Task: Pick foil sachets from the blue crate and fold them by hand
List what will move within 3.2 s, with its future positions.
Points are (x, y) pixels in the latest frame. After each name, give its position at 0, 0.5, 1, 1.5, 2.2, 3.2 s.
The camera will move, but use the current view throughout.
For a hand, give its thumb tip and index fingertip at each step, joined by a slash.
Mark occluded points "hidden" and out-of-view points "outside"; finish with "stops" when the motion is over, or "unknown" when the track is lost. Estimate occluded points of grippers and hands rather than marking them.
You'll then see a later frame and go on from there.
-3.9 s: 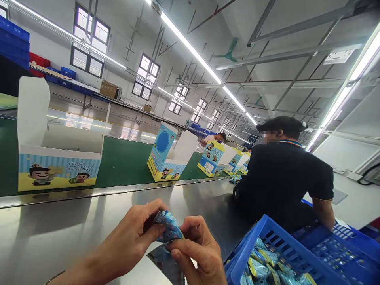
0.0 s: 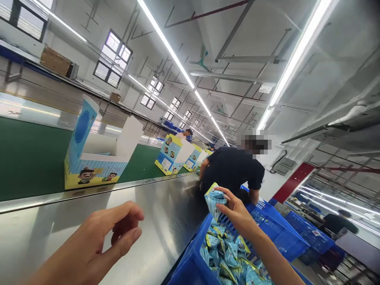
blue and yellow foil sachet: (214, 199) (149, 228) (149, 213) (171, 202) (175, 196) (182, 201)
blue and yellow foil sachet: hidden (150, 247) (163, 224) (167, 225) (171, 226) (189, 212)
right hand: (217, 204)/(215, 191) (160, 259)/(147, 217) (168, 224)/(163, 219) (167, 233)/(168, 237) (174, 225)/(176, 225) (189, 202)/(186, 205)

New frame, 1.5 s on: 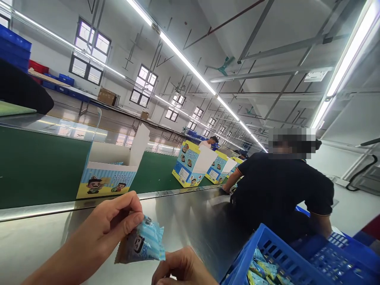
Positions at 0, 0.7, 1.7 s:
blue and yellow foil sachet: (141, 241) (165, 225) (188, 230)
blue and yellow foil sachet: (155, 273) (168, 270) (199, 249)
left hand: (149, 210)/(134, 231) (174, 204)/(158, 215) (192, 211)/(184, 217)
right hand: outside (172, 269)/(176, 271) (199, 232)/(196, 236)

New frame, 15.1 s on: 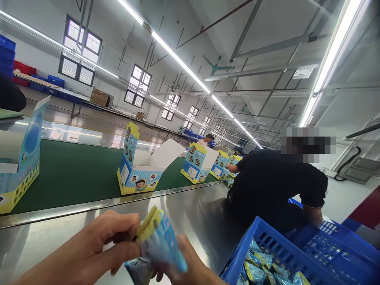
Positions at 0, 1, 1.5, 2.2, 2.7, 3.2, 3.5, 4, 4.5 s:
blue and yellow foil sachet: (160, 240) (164, 210) (164, 207) (168, 210) (173, 225) (175, 238) (171, 253) (172, 257) (183, 256)
blue and yellow foil sachet: (139, 271) (145, 274) (150, 272) (162, 243) (167, 250) (166, 264) (168, 272) hidden hidden
left hand: (143, 242)/(130, 261) (162, 220)/(146, 236) (165, 218)/(144, 229) (165, 212)/(147, 224) (171, 229)/(159, 242) (178, 222)/(165, 231) (180, 228)/(168, 235) (185, 232)/(175, 238) (199, 246)/(188, 238)
right hand: (151, 263)/(159, 273) outside outside (175, 243)/(179, 253) (179, 240)/(177, 246) (178, 259)/(185, 265) (179, 276)/(191, 275) (180, 278)/(192, 275) (191, 283)/outside

